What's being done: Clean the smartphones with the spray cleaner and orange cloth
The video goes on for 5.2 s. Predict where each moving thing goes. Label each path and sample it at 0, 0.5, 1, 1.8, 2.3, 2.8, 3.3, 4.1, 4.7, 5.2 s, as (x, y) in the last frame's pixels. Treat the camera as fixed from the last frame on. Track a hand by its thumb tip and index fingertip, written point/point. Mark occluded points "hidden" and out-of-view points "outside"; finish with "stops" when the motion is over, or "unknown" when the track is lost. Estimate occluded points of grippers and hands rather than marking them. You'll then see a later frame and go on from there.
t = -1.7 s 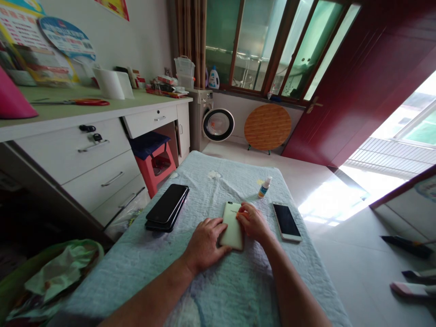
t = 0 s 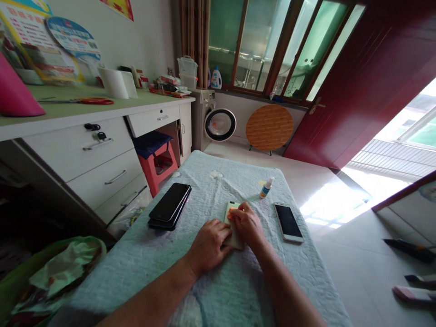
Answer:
orange cloth: (232, 214) (237, 208) (234, 214) (234, 216) (234, 216) (234, 217) (240, 212) (229, 203) (226, 209) (225, 206)
right hand: (235, 215)/(230, 219) (239, 212)/(234, 214) (237, 219)/(232, 221) (235, 217)/(236, 220) (235, 219)/(231, 221) (238, 218)/(233, 220) (238, 212)/(235, 214) (232, 201)/(229, 205) (225, 210)/(224, 213) (225, 208)/(224, 212)

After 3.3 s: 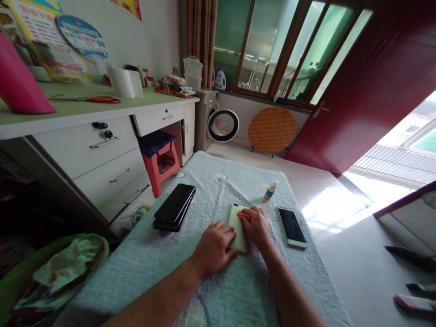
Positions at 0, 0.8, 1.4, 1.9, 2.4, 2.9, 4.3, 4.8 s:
orange cloth: (244, 214) (233, 205) (230, 212) (228, 208) (228, 221) (230, 202) (235, 203) (239, 205)
right hand: (242, 215)/(239, 217) (236, 203)/(233, 207) (229, 212)/(227, 215) (229, 210)/(228, 214) (229, 224)/(225, 229) (232, 203)/(229, 205) (237, 202)/(234, 205) (240, 204)/(237, 206)

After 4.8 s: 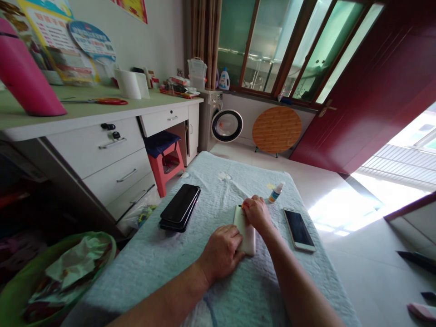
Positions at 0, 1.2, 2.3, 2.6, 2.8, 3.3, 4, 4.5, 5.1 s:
orange cloth: (244, 206) (248, 206) (247, 206) (249, 206) (250, 207) (253, 209) (258, 226) stops
right hand: (245, 205)/(242, 207) (250, 204)/(248, 206) (250, 204)/(247, 206) (250, 204)/(249, 206) (252, 205)/(250, 207) (255, 206)/(253, 208) (258, 219)/(256, 224) (258, 222)/(256, 225) (258, 224)/(256, 227)

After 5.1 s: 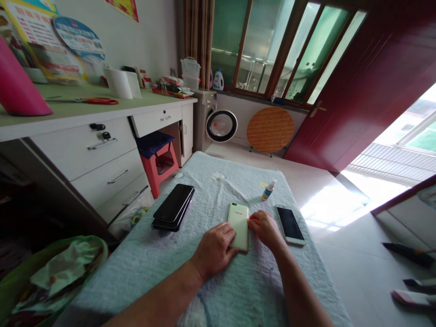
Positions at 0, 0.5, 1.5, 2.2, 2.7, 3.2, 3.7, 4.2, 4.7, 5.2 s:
orange cloth: (251, 223) (257, 245) (238, 228) (244, 208) (238, 205) (237, 204) (233, 206) (236, 205) (233, 204) (234, 215)
right hand: (251, 221)/(249, 224) (255, 244)/(251, 246) (238, 226)/(233, 229) (245, 210)/(240, 209) (238, 213)/(233, 208) (238, 213)/(234, 203) (236, 217)/(229, 209) (239, 214)/(233, 208) (235, 216)/(229, 205) (239, 222)/(231, 219)

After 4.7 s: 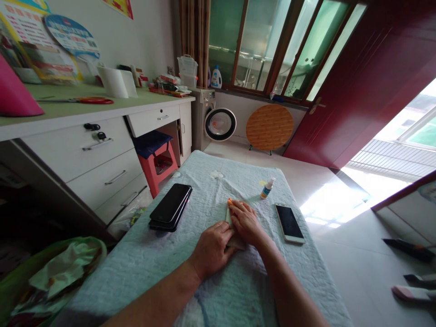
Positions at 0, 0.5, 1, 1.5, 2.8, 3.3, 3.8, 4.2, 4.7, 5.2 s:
orange cloth: (231, 203) (232, 214) (240, 205) (229, 206) (234, 212) (226, 226) (235, 213) (232, 238) (242, 213) (236, 222)
left hand: (237, 248)/(238, 238) (240, 249)/(238, 238) (236, 248)/(235, 241) (239, 248)/(238, 238) (238, 244)/(233, 219) (236, 242)/(226, 209) (237, 245)/(228, 210) (237, 244)/(231, 214) (237, 246)/(233, 218) (229, 230)/(236, 220)
right hand: (233, 215)/(227, 204) (238, 221)/(229, 218) (241, 212)/(236, 206) (232, 215)/(225, 209) (238, 223)/(230, 218) (232, 232)/(221, 234) (237, 221)/(229, 220) (232, 236)/(237, 251) (244, 220)/(238, 217) (241, 227)/(234, 228)

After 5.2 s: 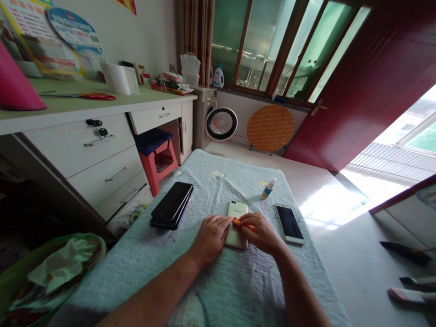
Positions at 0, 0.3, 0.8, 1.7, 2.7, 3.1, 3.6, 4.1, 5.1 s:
orange cloth: (237, 222) (237, 234) (243, 225) (241, 223) (233, 235) (231, 241) (231, 240) (229, 246) (242, 251)
right hand: (242, 227)/(235, 228) (236, 233)/(238, 245) (246, 227)/(243, 234) (243, 230)/(242, 233) (234, 237)/(235, 239) (232, 242)/(230, 244) (229, 241)/(229, 246) (229, 248)/(226, 250) (240, 255)/(242, 252)

